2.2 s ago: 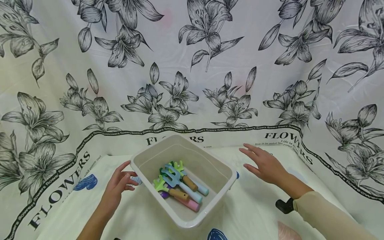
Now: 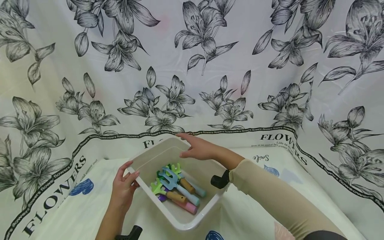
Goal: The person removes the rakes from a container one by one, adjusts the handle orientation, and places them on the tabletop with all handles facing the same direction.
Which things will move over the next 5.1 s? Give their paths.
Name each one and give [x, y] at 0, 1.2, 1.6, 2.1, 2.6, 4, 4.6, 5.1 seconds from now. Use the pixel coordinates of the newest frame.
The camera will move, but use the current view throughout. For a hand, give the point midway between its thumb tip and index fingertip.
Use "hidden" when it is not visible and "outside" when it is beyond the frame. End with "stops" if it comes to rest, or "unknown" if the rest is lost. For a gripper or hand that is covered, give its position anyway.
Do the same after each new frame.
light green rake with wooden handle: [182, 181] [182, 181] [182, 181] [178, 174] [178, 168] [179, 139] [204, 133] [223, 144]
right hand: [173, 145] [168, 177] [171, 185] [171, 174] [173, 164] [186, 138] [210, 138] [225, 151]

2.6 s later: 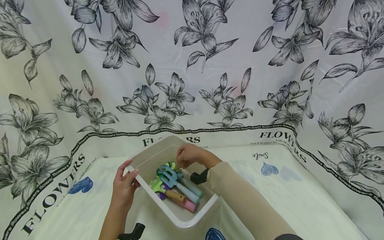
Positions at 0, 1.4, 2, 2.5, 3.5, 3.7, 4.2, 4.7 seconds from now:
light green rake with wooden handle: [178, 167] [179, 138] [204, 131] [223, 142] [231, 159] [229, 158] [227, 157] [226, 157]
right hand: [173, 162] [185, 137] [210, 136] [225, 149] [231, 169] [231, 170] [228, 169] [229, 164]

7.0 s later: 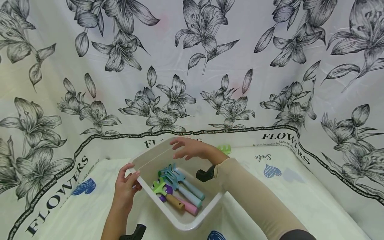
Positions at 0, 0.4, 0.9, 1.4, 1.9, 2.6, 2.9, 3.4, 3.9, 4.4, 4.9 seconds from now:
light blue rake: [180, 188] [180, 188] [180, 188] [181, 189] [176, 177] [172, 161] [172, 158] [183, 147] [198, 135] [225, 138] [238, 152]
right hand: [167, 151] [164, 168] [169, 185] [171, 194] [164, 178] [166, 157] [170, 152] [188, 144] [207, 134] [227, 137] [237, 150]

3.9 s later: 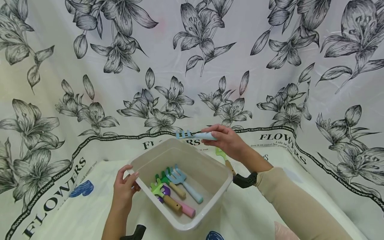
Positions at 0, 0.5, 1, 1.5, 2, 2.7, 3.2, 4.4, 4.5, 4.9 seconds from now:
light blue rake: [196, 135] [222, 138] [235, 152] [244, 162] [245, 162] [241, 160] stops
right hand: [205, 134] [224, 138] [234, 151] [242, 162] [247, 170] [247, 172] [247, 168] [215, 130] [209, 130] [185, 133]

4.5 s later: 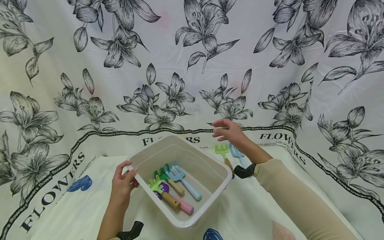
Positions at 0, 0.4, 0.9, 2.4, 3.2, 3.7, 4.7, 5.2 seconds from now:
dark green rake with wooden handle: [170, 181] [170, 181] [170, 181] [168, 180] [167, 170] [170, 168] [165, 153] [179, 145]
right hand: [210, 128] [185, 131] [163, 138] [163, 190] [161, 169] [163, 158] [163, 141] [180, 136]

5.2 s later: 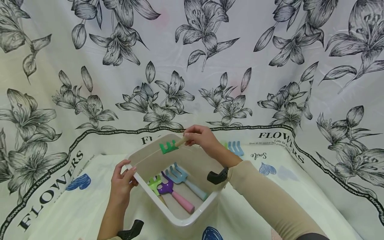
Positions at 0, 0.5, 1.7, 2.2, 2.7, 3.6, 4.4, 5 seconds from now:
dark green rake with wooden handle: [178, 143] [193, 139] [246, 155] [259, 160] [259, 159] [255, 157] [252, 153] [252, 153]
right hand: [180, 135] [204, 135] [246, 156] [257, 163] [264, 165] [260, 166] [244, 141] [218, 124]

